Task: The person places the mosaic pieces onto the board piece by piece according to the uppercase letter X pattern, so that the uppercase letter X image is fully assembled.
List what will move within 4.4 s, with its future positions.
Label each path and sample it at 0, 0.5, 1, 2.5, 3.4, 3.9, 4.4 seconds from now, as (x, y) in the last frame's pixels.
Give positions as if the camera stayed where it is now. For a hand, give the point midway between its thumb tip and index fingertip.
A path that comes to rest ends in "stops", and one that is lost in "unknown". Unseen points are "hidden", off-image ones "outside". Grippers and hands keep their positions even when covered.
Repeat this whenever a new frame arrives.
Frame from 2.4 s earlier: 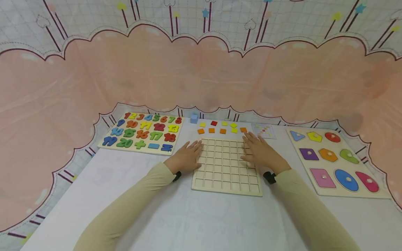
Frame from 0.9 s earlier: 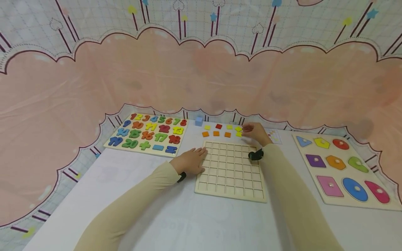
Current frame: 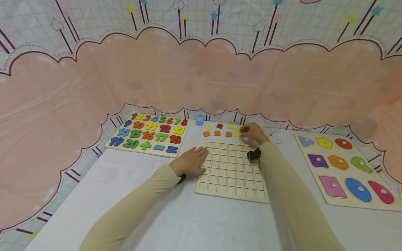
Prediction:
yellow square tile: (238, 135) (237, 135) (236, 136) (227, 138) (217, 149) stops
right hand: (235, 133) (233, 136) (233, 137) (224, 139) (214, 149) stops

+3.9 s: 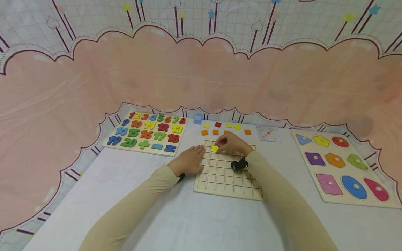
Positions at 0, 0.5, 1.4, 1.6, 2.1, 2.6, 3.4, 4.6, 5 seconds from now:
right hand: (211, 149) (211, 149) (226, 133) (230, 130) (233, 126) (232, 127) (230, 131) stops

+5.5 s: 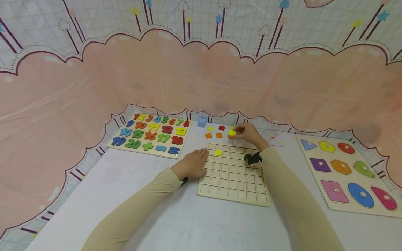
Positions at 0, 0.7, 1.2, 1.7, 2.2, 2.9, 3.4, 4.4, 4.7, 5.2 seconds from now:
yellow square tile: (232, 133) (227, 150) (226, 158) stops
right hand: (229, 135) (224, 152) (223, 159) (222, 160) (223, 160) (223, 158) (223, 139) (218, 127) (216, 129) (220, 133)

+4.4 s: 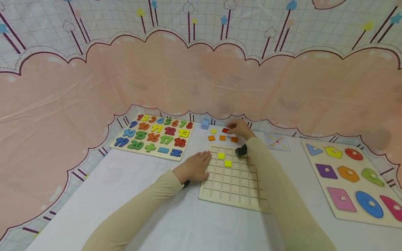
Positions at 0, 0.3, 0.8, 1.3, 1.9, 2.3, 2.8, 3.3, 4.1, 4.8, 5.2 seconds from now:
red square tile: (225, 130) (224, 131) (227, 135) (228, 136) (228, 136) (228, 137) (229, 134) (231, 141) (236, 166) (236, 171) (236, 171)
right hand: (222, 130) (220, 131) (223, 135) (224, 136) (225, 137) (225, 137) (225, 136) (229, 143) (234, 167) (234, 172) (234, 172)

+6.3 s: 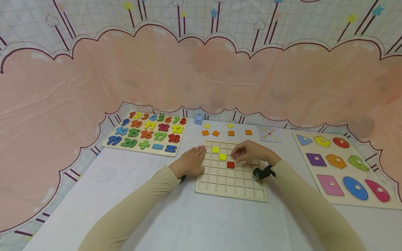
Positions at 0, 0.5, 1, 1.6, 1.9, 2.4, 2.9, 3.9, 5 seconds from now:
orange square tile: (231, 133) (231, 133) (231, 133) (230, 134) (230, 133) (231, 134) (230, 135) (234, 135) (239, 157)
right hand: (229, 159) (230, 137) (229, 130) (227, 134) (227, 134) (227, 135) (226, 135) (230, 136) (236, 158)

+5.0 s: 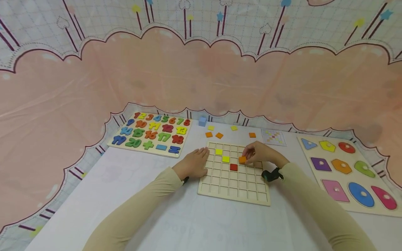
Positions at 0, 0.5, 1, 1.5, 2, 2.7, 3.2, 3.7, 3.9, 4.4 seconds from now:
orange square tile: (252, 135) (252, 135) (252, 135) (252, 135) (252, 135) (247, 135) stops
right hand: (240, 160) (239, 162) (240, 162) (241, 156) (249, 137) (244, 136) (241, 133) (240, 135) stops

